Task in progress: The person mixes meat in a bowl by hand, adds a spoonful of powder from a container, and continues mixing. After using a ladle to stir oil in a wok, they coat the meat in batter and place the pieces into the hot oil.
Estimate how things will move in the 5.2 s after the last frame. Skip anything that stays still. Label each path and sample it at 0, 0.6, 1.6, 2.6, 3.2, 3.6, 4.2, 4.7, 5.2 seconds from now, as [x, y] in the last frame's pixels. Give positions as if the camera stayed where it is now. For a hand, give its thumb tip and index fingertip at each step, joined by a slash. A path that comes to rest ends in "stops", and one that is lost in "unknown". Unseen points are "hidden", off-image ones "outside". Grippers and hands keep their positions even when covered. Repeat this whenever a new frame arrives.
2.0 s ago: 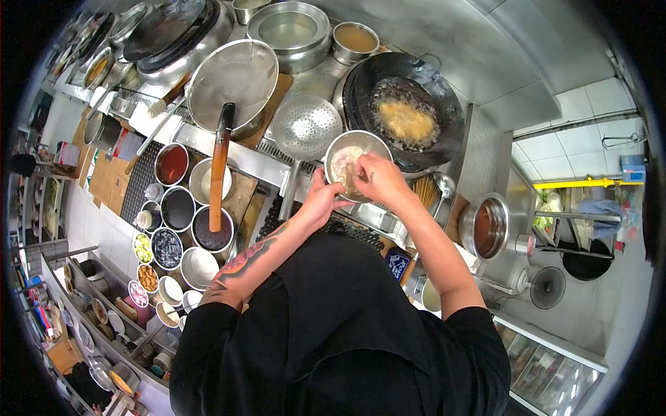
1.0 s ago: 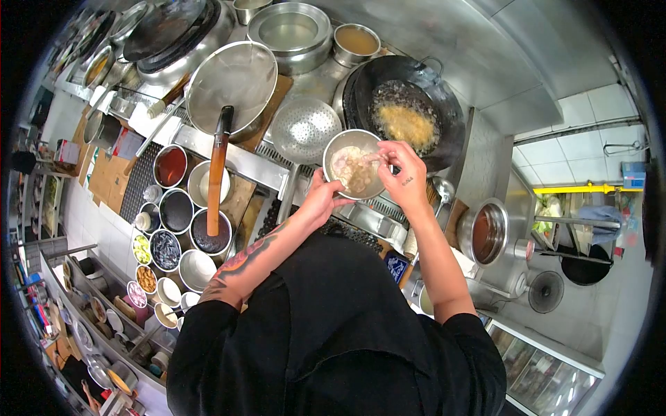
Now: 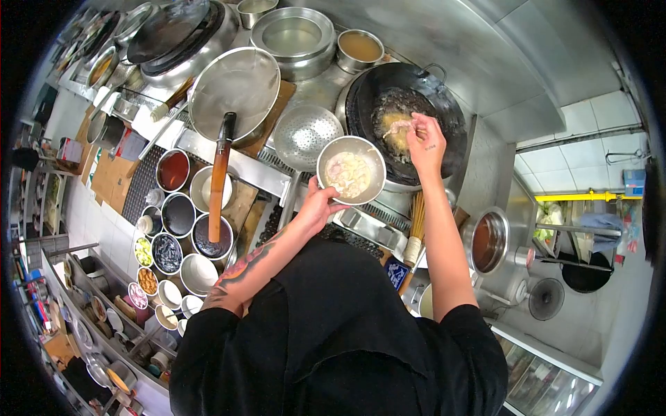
small steel bowl of battered meat: [351, 171] [325, 178] [357, 182] [362, 187] [359, 190] [364, 189] [364, 190] [355, 193] [359, 189]
battered meat strip: [399, 125] [396, 108] hidden hidden hidden hidden hidden hidden hidden
battered meat strip: hidden hidden [357, 182] [369, 176] [372, 191] [381, 181] [395, 167] [388, 138] hidden
left hand: [338, 189]/[330, 171] [313, 200]/[303, 179] [342, 202]/[334, 179] [346, 204]/[339, 183] [345, 205]/[339, 188] [349, 202]/[342, 186] [349, 204]/[342, 188] [340, 207]/[334, 190] [343, 205]/[337, 189]
right hand: [412, 126]/[415, 112] [413, 92]/[414, 84] [361, 185]/[356, 175] [374, 177]/[377, 172] [377, 190]/[378, 184] unknown

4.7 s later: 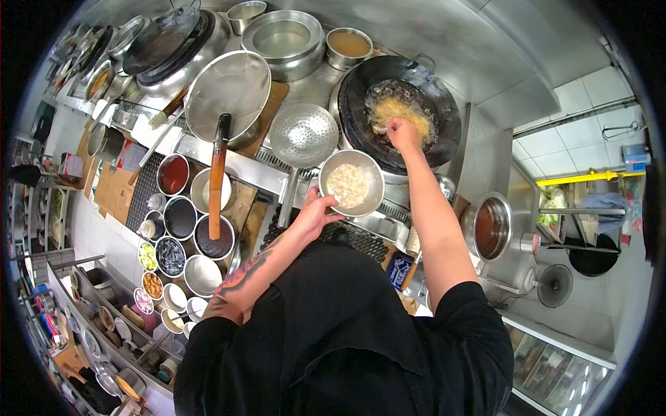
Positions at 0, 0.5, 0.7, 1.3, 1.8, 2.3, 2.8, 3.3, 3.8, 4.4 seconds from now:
small steel bowl of battered meat: [351, 183] [354, 179] [354, 177] [357, 181] [360, 177] [362, 178] [354, 177] [360, 177] [356, 176] [352, 162]
battered meat strip: hidden hidden hidden [372, 168] [368, 172] [415, 137] [415, 145] hidden hidden hidden
battered meat strip: hidden hidden hidden hidden hidden hidden hidden hidden [372, 160] [382, 123]
left hand: [337, 197]/[330, 182] [339, 196]/[333, 181] [342, 195]/[334, 179] [341, 195]/[335, 179] [345, 194]/[339, 176] [347, 192]/[340, 177] [340, 193]/[333, 178] [346, 193]/[340, 177] [341, 192]/[334, 175] [339, 178]/[330, 166]
right hand: [390, 125]/[390, 124] [381, 163]/[380, 159] [368, 176]/[368, 174] [378, 168]/[382, 164] [377, 169]/[373, 167] [424, 133]/[420, 130] [441, 133]/[440, 132] [364, 167]/[364, 162] [378, 160]/[379, 153] [390, 120]/[388, 117]

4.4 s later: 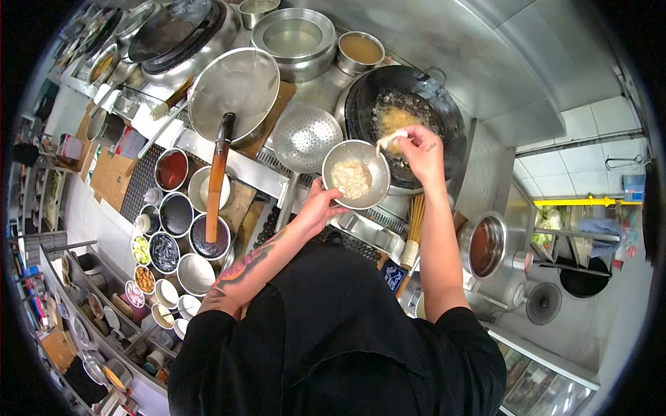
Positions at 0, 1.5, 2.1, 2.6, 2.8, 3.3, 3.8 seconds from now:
small steel bowl of battered meat: [356, 174] [363, 182] [372, 182] [353, 179] [343, 182] [357, 174] [368, 180]
battered meat strip: hidden [376, 176] [422, 165] [442, 144] [437, 135] hidden hidden
left hand: [341, 190]/[333, 176] [349, 200]/[341, 182] [356, 198]/[349, 181] [338, 198]/[331, 180] [331, 201]/[323, 182] [343, 194]/[334, 174] [352, 196]/[345, 179]
right hand: [399, 136]/[397, 133] [387, 173]/[386, 166] [444, 158]/[441, 151] [453, 133]/[452, 133] [449, 123]/[448, 120] [379, 162]/[375, 154] [383, 172]/[385, 169]

